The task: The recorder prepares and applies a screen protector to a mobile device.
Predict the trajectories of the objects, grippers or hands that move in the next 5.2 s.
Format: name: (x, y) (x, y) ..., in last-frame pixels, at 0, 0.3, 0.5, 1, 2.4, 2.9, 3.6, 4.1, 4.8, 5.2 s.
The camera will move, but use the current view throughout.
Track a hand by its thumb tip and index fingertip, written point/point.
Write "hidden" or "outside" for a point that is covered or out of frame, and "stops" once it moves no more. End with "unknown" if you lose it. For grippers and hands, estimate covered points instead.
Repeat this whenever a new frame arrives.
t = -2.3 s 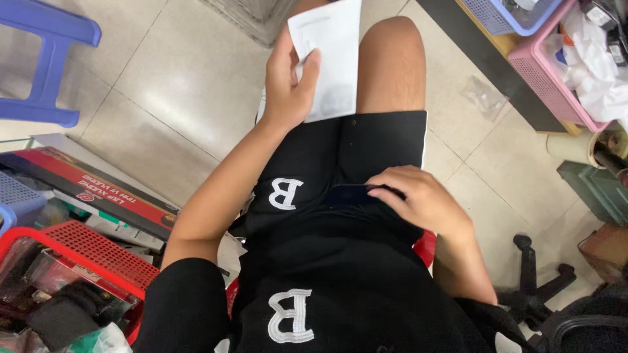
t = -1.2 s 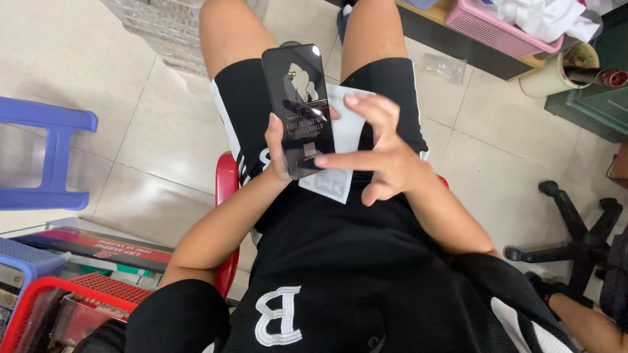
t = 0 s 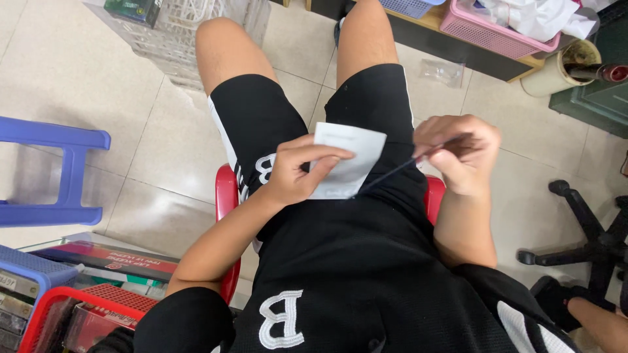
white paper sleeve: (343, 162) (339, 143) (338, 141) (346, 154) (341, 161) (336, 164) (332, 156) (338, 168) (348, 177) (347, 179)
black printed screen protector: (402, 167) (378, 185) (431, 179) (442, 167) hidden hidden hidden hidden hidden (380, 166)
left hand: (338, 162)/(347, 153) (335, 149)/(299, 95) (322, 147)/(308, 106) (336, 156)/(333, 123) (335, 167)/(321, 161) (319, 165)/(319, 160) (303, 149)/(303, 142) (325, 177)/(321, 170) (347, 202)/(340, 189) (356, 215)/(340, 196)
right hand: (423, 160)/(423, 141) (395, 181)/(396, 174) (491, 173)/(496, 161) (495, 171)/(512, 167) (365, 176)/(361, 161) (365, 176)/(361, 165) (370, 179)/(365, 165) (364, 186)/(358, 173) (361, 207)/(356, 197) (365, 212)/(360, 201)

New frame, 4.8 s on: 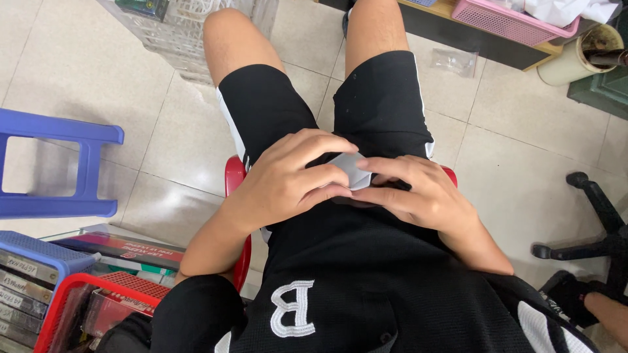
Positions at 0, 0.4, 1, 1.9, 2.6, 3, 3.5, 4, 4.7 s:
white paper sleeve: (350, 170) (349, 172) (330, 199) (349, 174) (357, 180) (345, 177) (333, 177) (335, 174) (342, 159)
black printed screen protector: hidden (383, 159) (366, 164) hidden (504, 183) (442, 163) (440, 147) (413, 138) (348, 134)
left hand: (349, 195)/(341, 182) (358, 209)/(341, 189) (326, 257)/(316, 218) (336, 209)/(346, 206) (333, 192)/(337, 189) (328, 184)/(326, 177) (332, 172)/(330, 137) (330, 160)/(327, 130) (332, 153)/(327, 143)
right hand: (364, 201)/(359, 191) (369, 206)/(363, 194) (368, 220)/(348, 214) (386, 224)/(355, 212) outside/(614, 159) (484, 161)/(529, 153) (487, 136)/(517, 131) (456, 118)/(484, 111) (372, 140)/(386, 122)

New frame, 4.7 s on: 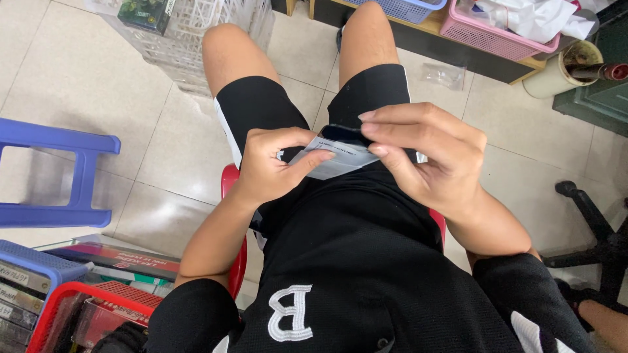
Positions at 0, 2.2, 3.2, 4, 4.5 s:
white paper sleeve: (339, 159) (292, 89) outside outside hidden
green printed cardboard box: (145, 13) hidden outside outside outside
right hand: (369, 140)/(382, 122) (310, 72)/(308, 70) outside outside outside

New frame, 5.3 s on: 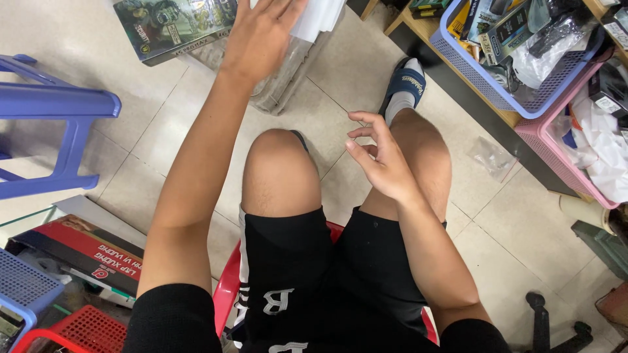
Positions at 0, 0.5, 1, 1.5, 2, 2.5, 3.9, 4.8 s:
white paper sleeve: hidden (323, 18) (308, 21) (344, 268) outside outside (305, 352) outside
black printed screen protector: hidden hidden hidden hidden outside outside (343, 328) outside
left hand: (279, 34)/(298, 2) (290, 23)/(309, 12) (298, 9)/(295, 14) (326, 251)/(332, 258) outside outside (294, 330)/(355, 325) outside
right hand: (346, 144)/(351, 118) (350, 143)/(354, 119) (357, 139)/(359, 119) (379, 285)/(392, 285) outside outside outside outside

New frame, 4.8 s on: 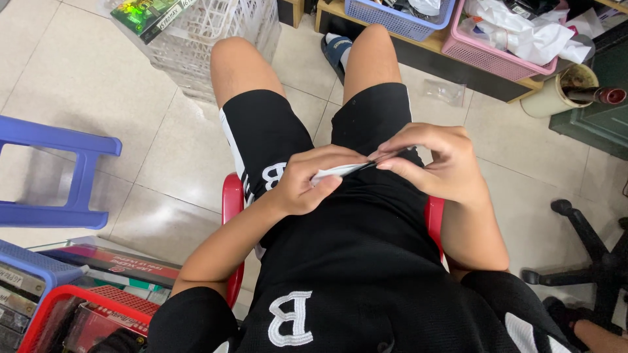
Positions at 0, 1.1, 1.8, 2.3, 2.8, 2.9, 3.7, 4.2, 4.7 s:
white paper sleeve: (336, 173) (350, 181) (346, 173) (351, 169) (352, 170) (353, 170) (355, 172) stops
black printed screen protector: (368, 164) (477, 194) (380, 208) (376, 213) (376, 210) stops
left hand: (336, 180)/(360, 161) (349, 177)/(343, 153) (340, 177)/(331, 159) (344, 183)/(332, 161) (345, 188)/(332, 164) (345, 188)/(333, 165) (346, 188)/(335, 166) (349, 186)/(337, 164) (351, 186)/(342, 165)
right hand: (383, 163)/(388, 143) (501, 194)/(559, 194) (384, 219)/(388, 211) (385, 217)/(378, 208) (387, 215)/(378, 203) (386, 214)/(380, 203) (380, 214)/(376, 205) (381, 214)/(377, 203) (384, 213)/(380, 200)

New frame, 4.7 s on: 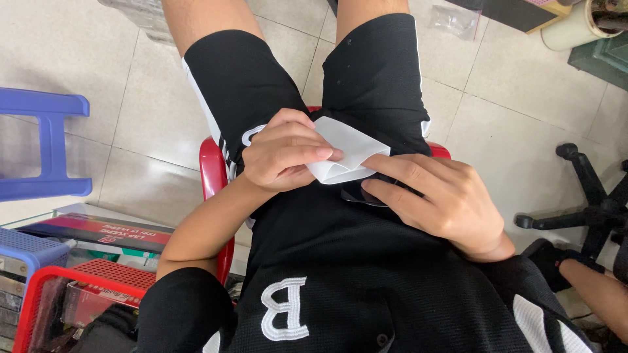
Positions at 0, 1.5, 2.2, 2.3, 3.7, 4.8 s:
white paper sleeve: (347, 153) (346, 145) (347, 146) (348, 147) (328, 160) (319, 124)
black printed screen protector: (365, 193) (401, 183) (393, 195) (393, 195) (398, 225) (429, 158)
left hand: (340, 167)/(327, 147) (330, 152)/(330, 135) (333, 150)/(328, 137) (332, 150)/(327, 137) (326, 156)/(330, 156) (305, 113)/(316, 109)
right hand: (378, 197)/(373, 184) (398, 189)/(391, 176) (403, 211)/(394, 197) (402, 210)/(392, 197) (392, 230)/(405, 209) (358, 139)/(356, 128)

